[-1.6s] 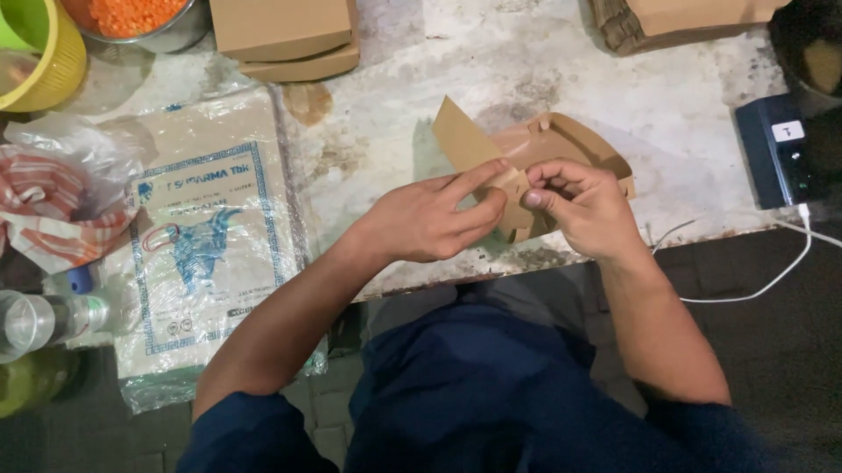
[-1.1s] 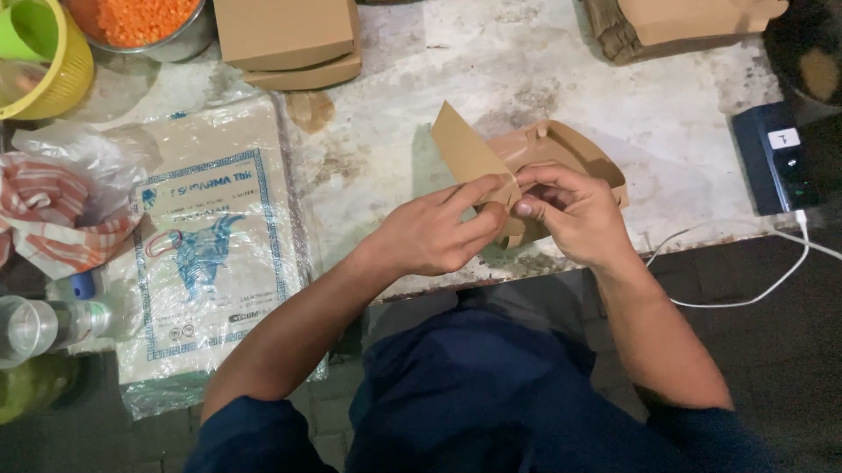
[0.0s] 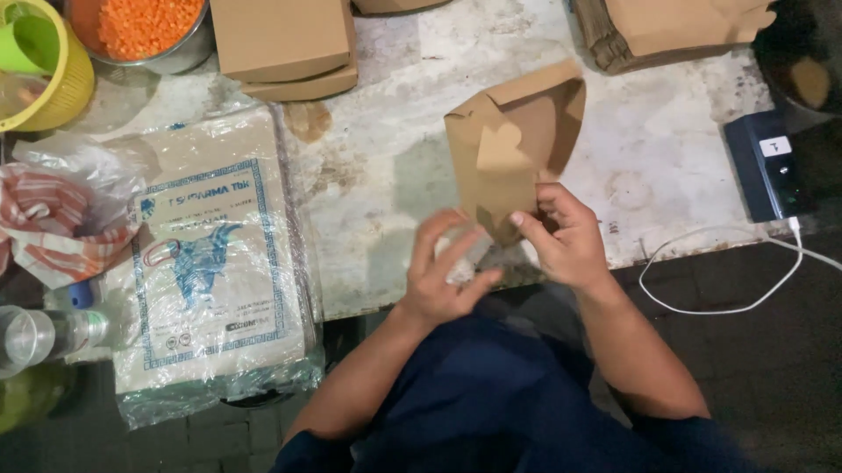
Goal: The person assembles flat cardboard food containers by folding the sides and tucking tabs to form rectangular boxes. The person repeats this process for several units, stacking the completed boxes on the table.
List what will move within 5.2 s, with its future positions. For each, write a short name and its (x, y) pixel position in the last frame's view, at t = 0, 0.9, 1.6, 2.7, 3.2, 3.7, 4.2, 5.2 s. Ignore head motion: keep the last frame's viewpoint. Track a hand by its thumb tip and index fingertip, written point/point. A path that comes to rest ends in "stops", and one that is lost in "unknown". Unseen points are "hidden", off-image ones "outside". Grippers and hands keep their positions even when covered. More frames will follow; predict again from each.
brown cardboard food box: (513, 147) (454, 178) (458, 182) (440, 190) (436, 187) (419, 188) (437, 171) (448, 156)
left hand: (502, 261)/(478, 223) (479, 215)/(485, 215) (490, 223)/(487, 234) (495, 232)/(493, 235) (489, 223)/(486, 222) (487, 225)/(489, 223) (427, 207)/(381, 180) (412, 215)/(393, 181)
right hand: (517, 212)/(519, 192) (499, 216)/(491, 214) (509, 219)/(504, 213) (506, 214)/(523, 195) (503, 217)/(502, 200) (498, 219)/(503, 209) (504, 218)/(519, 174) (481, 227)/(484, 201)

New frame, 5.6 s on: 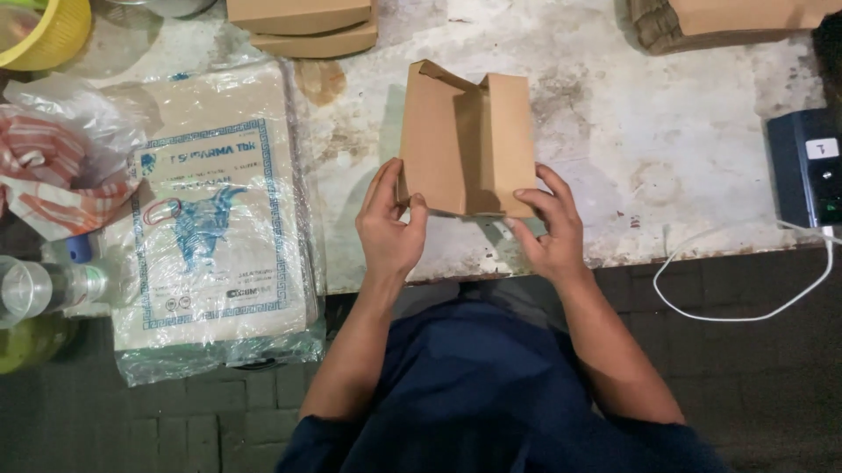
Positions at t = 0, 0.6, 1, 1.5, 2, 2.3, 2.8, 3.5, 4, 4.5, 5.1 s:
brown cardboard food box: (467, 142) (483, 144) (478, 140) (477, 135) (488, 139) (497, 149) outside outside stops
brown cardboard food box: (750, 14) (750, 14) (750, 14) (750, 14) (750, 14) (750, 14) (750, 14) (750, 14) outside outside outside
left hand: (415, 197)/(395, 162) (452, 212)/(443, 174) (458, 218)/(453, 180) (484, 222)/(465, 176) (477, 214)/(478, 183) (466, 209)/(467, 181) (232, 14)/outside (371, 114)/(373, 74) (460, 187)/(446, 161) stops
right hand: (508, 216)/(518, 194) (497, 219)/(499, 198) (491, 211)/(481, 189) (491, 227)/(493, 175) (494, 221)/(500, 184) (507, 220)/(528, 176) (577, 209)/(580, 191) (641, 98)/(663, 78) (679, 6)/(677, 2) outside/(679, 0) outside

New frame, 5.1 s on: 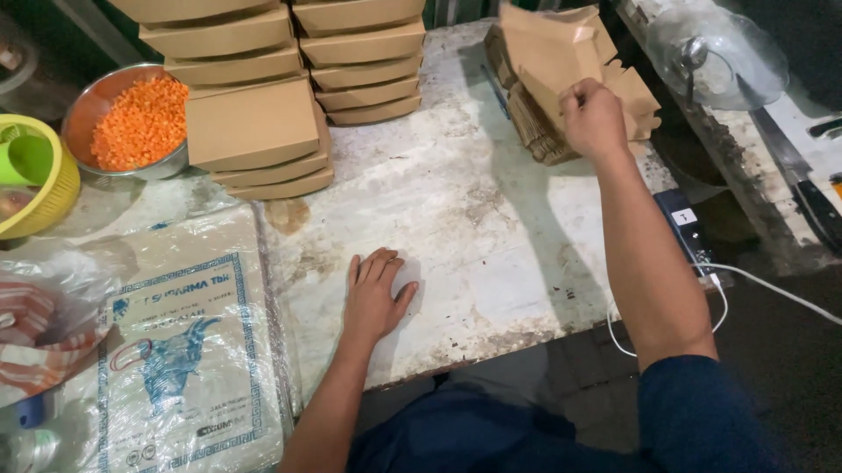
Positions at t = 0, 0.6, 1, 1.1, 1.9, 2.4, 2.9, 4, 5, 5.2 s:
brown cardboard food box: (555, 63) (454, 262) (442, 250) (439, 249) (443, 257) (452, 258) (462, 245) (482, 231) (467, 274) (469, 274)
left hand: (413, 285)/(403, 262) (376, 294)/(355, 274) (426, 317)/(419, 299) (431, 319)/(427, 304) (449, 335)/(442, 314) (499, 306)/(491, 299) (479, 315)/(479, 313) (483, 323)/(487, 316) (476, 313)/(483, 311) (478, 314)/(480, 309)
right hand: (571, 100)/(566, 106) (524, 267)/(524, 254) (523, 293)/(514, 284) (508, 304)/(500, 290) (532, 312)/(528, 289) (517, 340)/(507, 324) (493, 331)/(501, 333) (487, 328)/(516, 319) (499, 309)/(501, 308) (501, 307)/(498, 306)

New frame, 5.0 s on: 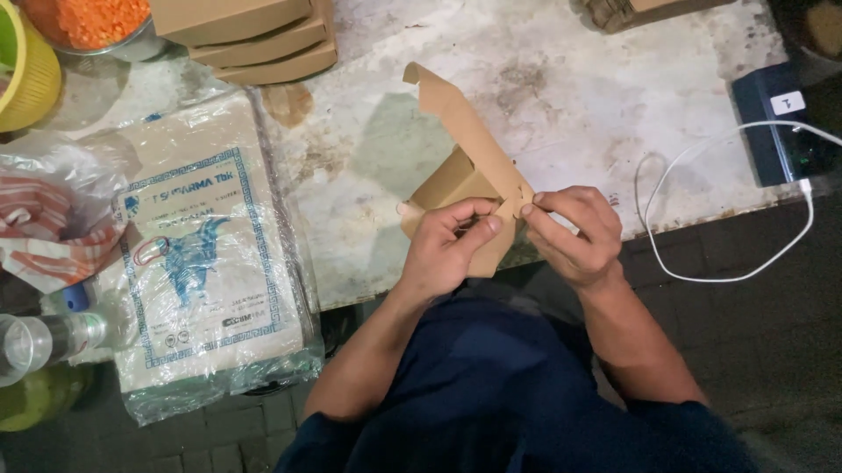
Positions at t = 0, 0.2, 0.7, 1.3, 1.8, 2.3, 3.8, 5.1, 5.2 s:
brown cardboard food box: (467, 168) (468, 169) (450, 178) (487, 166) (503, 140) (517, 130) (558, 152) (554, 161) (555, 164)
left hand: (497, 219)/(505, 217) (499, 220)/(501, 215) (504, 225)/(503, 216) (399, 191)/(389, 179) (455, 200)/(427, 168) (452, 195)/(433, 175) (495, 216)/(501, 205) (492, 206)/(486, 213) (491, 205)/(486, 213)
right hand: (523, 216)/(526, 214) (526, 213)/(522, 212) (524, 214)/(525, 196) (555, 177)/(555, 171) (571, 181)/(620, 154) (487, 201)/(483, 181) (507, 216)/(521, 176) (542, 184)/(545, 169) (539, 186)/(549, 162)

